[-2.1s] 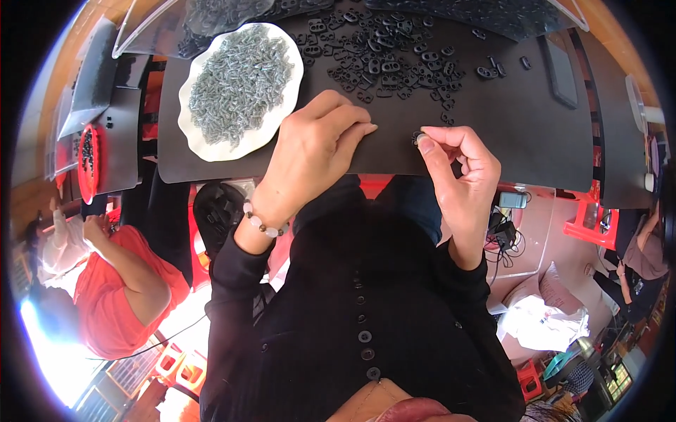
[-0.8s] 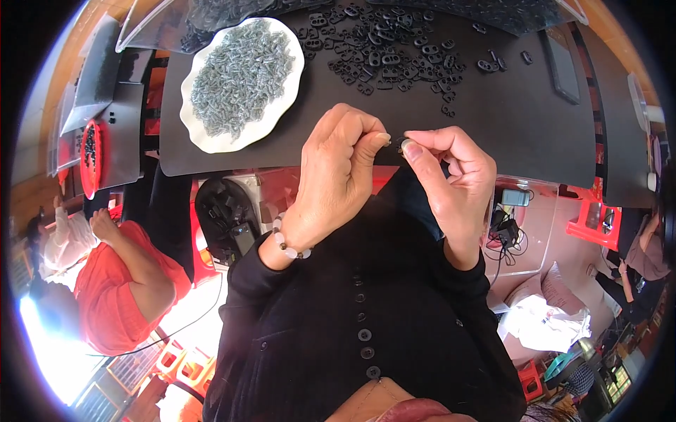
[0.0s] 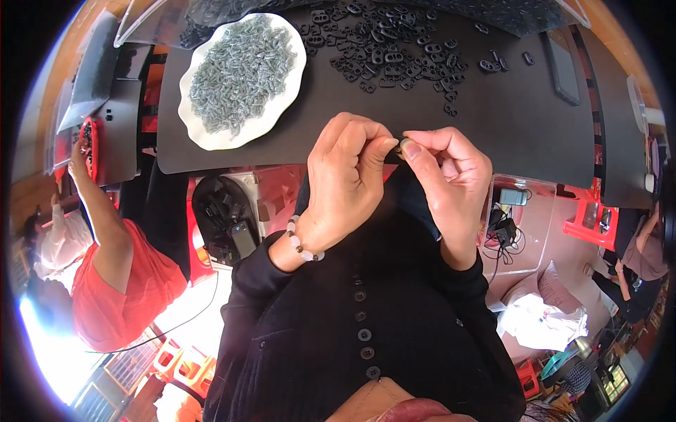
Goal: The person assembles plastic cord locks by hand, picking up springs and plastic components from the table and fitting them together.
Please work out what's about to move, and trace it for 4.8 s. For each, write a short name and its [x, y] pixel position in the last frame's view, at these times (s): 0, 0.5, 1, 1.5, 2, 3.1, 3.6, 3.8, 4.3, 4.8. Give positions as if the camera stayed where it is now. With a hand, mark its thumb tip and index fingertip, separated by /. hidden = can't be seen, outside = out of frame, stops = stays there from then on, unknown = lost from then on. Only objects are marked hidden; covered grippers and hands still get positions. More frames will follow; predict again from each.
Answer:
black plastic cord lock plunger: [402, 147] [404, 150] [402, 152] [441, 138] [439, 136] [436, 135] [429, 147] [422, 151] [418, 153] [417, 175]
small metal spring: hidden hidden hidden [432, 133] [429, 132] [427, 130] [419, 145] [412, 149] [410, 151] hidden
black oval cord lock housing: hidden hidden hidden hidden hidden [389, 125] [394, 140] [395, 146] [400, 159] [404, 174]
left hand: [387, 137]/[381, 141] [390, 144]/[386, 145] [391, 143]/[392, 149] [359, 89]/[360, 69] [388, 66]/[389, 50] [384, 142]/[394, 109] [389, 155]/[395, 129] [390, 159]/[396, 132] unknown
right hand: [408, 146]/[407, 141] [413, 147]/[410, 139] [410, 153]/[407, 145] [448, 139]/[448, 129] [446, 138]/[446, 128] [443, 136]/[443, 126] [438, 149]/[436, 140] [429, 151]/[428, 144] [426, 153]/[424, 146] [427, 177]/[417, 157]

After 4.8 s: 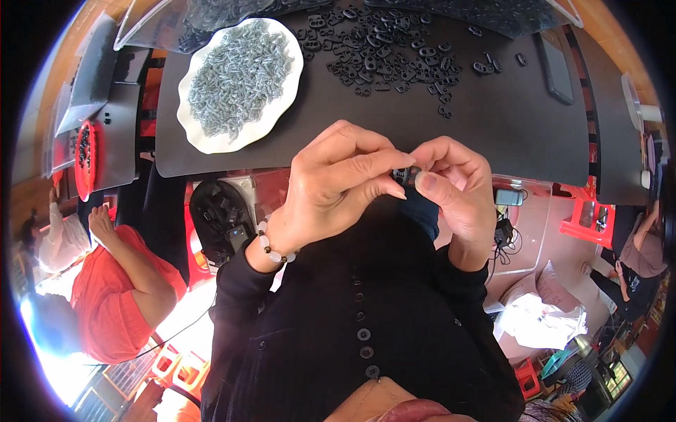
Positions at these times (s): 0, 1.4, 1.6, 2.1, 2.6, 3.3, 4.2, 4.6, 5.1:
black plastic cord lock plunger: [413, 175] [396, 173] hidden hidden hidden hidden hidden hidden hidden
black oval cord lock housing: hidden hidden hidden hidden hidden [371, 103] [358, 97] [359, 99] [348, 111]
left hand: [398, 189]/[406, 157] [388, 194]/[388, 158] [264, 61]/[268, 37] outside [277, 100]/[271, 87] [282, 106]/[278, 92] [269, 92]/[265, 84] [272, 89]/[268, 81] [254, 83]/[253, 74]
right hand: [422, 177]/[413, 158] [424, 173]/[381, 162] [413, 174]/[383, 167] [409, 154]/[393, 148] [404, 76]/[402, 61] [381, 113]/[374, 93] [373, 87]/[368, 79] [374, 104]/[373, 91] [364, 92]/[365, 85]

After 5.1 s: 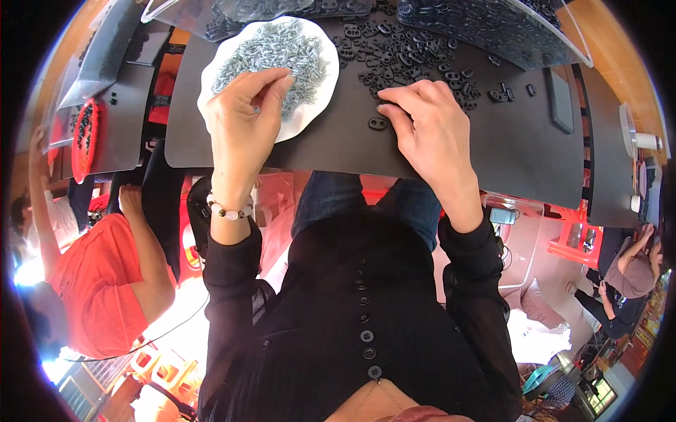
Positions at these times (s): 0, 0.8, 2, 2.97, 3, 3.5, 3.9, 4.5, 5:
black plastic cord lock plunger: hidden hidden hidden [447, 153] [445, 154] [453, 171] [441, 172] [417, 133] [414, 128]
small metal spring: hidden hidden hidden hidden hidden [435, 165] [428, 165] [404, 153] hidden
left hand: [285, 83]/[285, 73] [274, 75]/[273, 74] [426, 145]/[428, 144] [431, 153]/[434, 143] [431, 153]/[434, 143] [430, 159]/[436, 155] [422, 163]/[426, 156] [395, 154]/[402, 144] [399, 157]/[403, 145]
right hand: [391, 107]/[392, 101] [400, 103]/[406, 100] [442, 156]/[451, 150] [442, 163]/[452, 148] [442, 163]/[450, 148] [460, 171]/[452, 166] [449, 175]/[442, 170] [428, 140]/[429, 130] [412, 159]/[415, 160]

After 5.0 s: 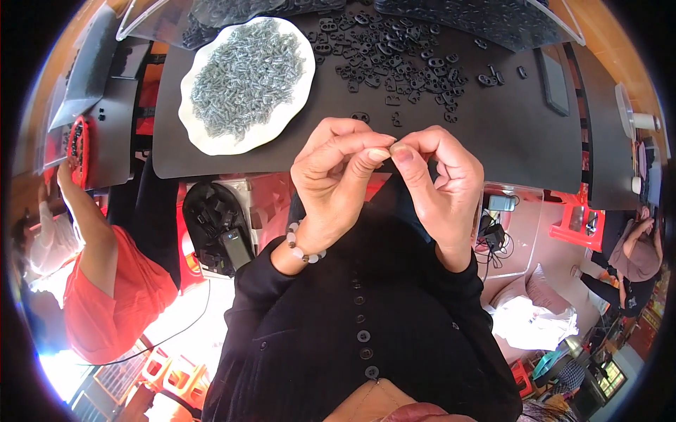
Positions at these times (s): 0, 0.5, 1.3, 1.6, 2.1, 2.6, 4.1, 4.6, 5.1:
black plastic cord lock plunger: [396, 119] [396, 119] [396, 119] [402, 143] [406, 164] [411, 167] [399, 167] [416, 155] [441, 152]
small metal spring: hidden hidden [371, 147] [377, 147] [398, 161] [404, 166] hidden [407, 152] [433, 148]
small metal spring: hidden [387, 154] [416, 113] [424, 101] stops
left hand: [382, 150]/[385, 138] [365, 135]/[380, 146] [362, 146]/[366, 142] [370, 146]/[373, 142] [391, 157]/[388, 159] [395, 162]/[390, 160] [389, 163]/[383, 163] [353, 135]/[359, 126] [362, 101]/[363, 87]
right hand: [395, 152]/[399, 153] [399, 151]/[408, 151] [400, 123]/[407, 115] [409, 139]/[414, 134] [416, 166]/[416, 154] [417, 169]/[420, 158] [406, 166]/[407, 159] [424, 156]/[424, 147] [448, 153]/[449, 144]

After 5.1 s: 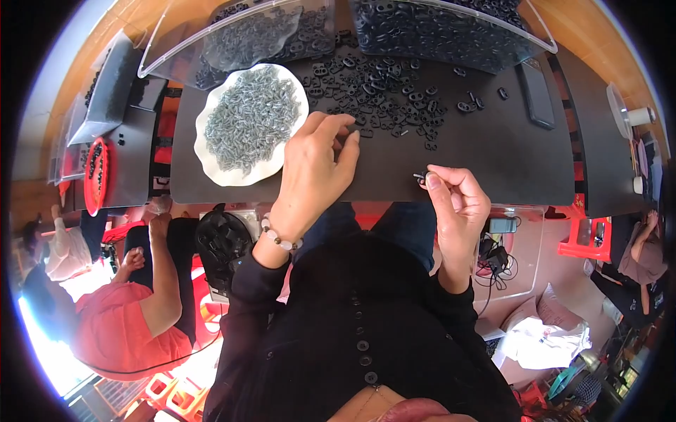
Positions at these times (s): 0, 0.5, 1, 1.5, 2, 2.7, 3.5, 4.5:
black oval cord lock housing: [347, 152] [347, 152] [350, 155] [356, 154] [346, 164] [347, 163] [357, 165] [373, 197]
black plastic cord lock plunger: [424, 178] [422, 177] [423, 177] [421, 176] [422, 175] [418, 174] [416, 174] [392, 197]
small metal spring: [416, 175] [416, 175] [416, 174] [414, 173] [414, 172] [412, 172] [409, 172] [385, 197]
left hand: [350, 137]/[351, 124] [328, 135]/[337, 125] [349, 169]/[347, 148] [345, 161]/[356, 142] [341, 180]/[346, 164] [345, 175]/[345, 155] [357, 175]/[353, 156] [369, 207]/[374, 183]
right hand: [430, 179]/[431, 170] [431, 177]/[431, 168] [430, 176]/[431, 167] [428, 176]/[428, 167] [428, 175]/[428, 167] [424, 175]/[426, 167] [423, 174]/[424, 165] [399, 196]/[401, 189]

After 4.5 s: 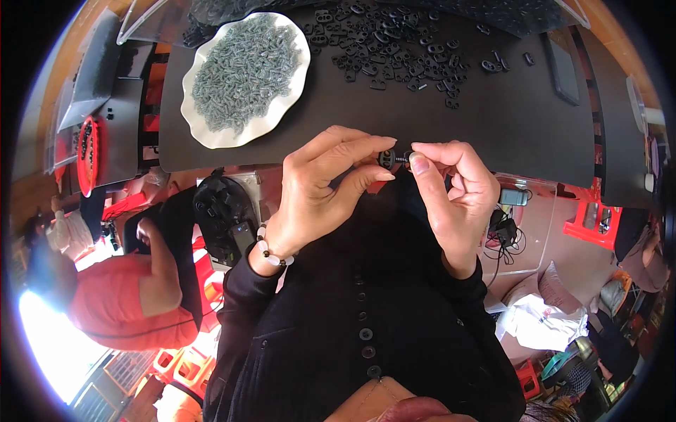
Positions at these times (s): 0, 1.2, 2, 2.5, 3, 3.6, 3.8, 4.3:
black oval cord lock housing: [387, 159] [398, 187] [404, 204] [389, 177] [394, 177] [384, 170] hidden hidden
black plastic cord lock plunger: [409, 159] [412, 189] [403, 178] [398, 172] [402, 174] [392, 166] hidden hidden
left hand: [381, 170]/[388, 143] [395, 200]/[399, 167] [393, 210]/[410, 187] [390, 191]/[390, 160] [391, 192]/[396, 162] [377, 185]/[381, 151] outside outside
right hand: [417, 159]/[419, 151] [422, 188]/[386, 177] [417, 203]/[391, 205] [425, 152]/[377, 167] [426, 161]/[382, 170] [414, 164]/[391, 183] [437, 167]/[416, 176] [456, 132]/[443, 137]

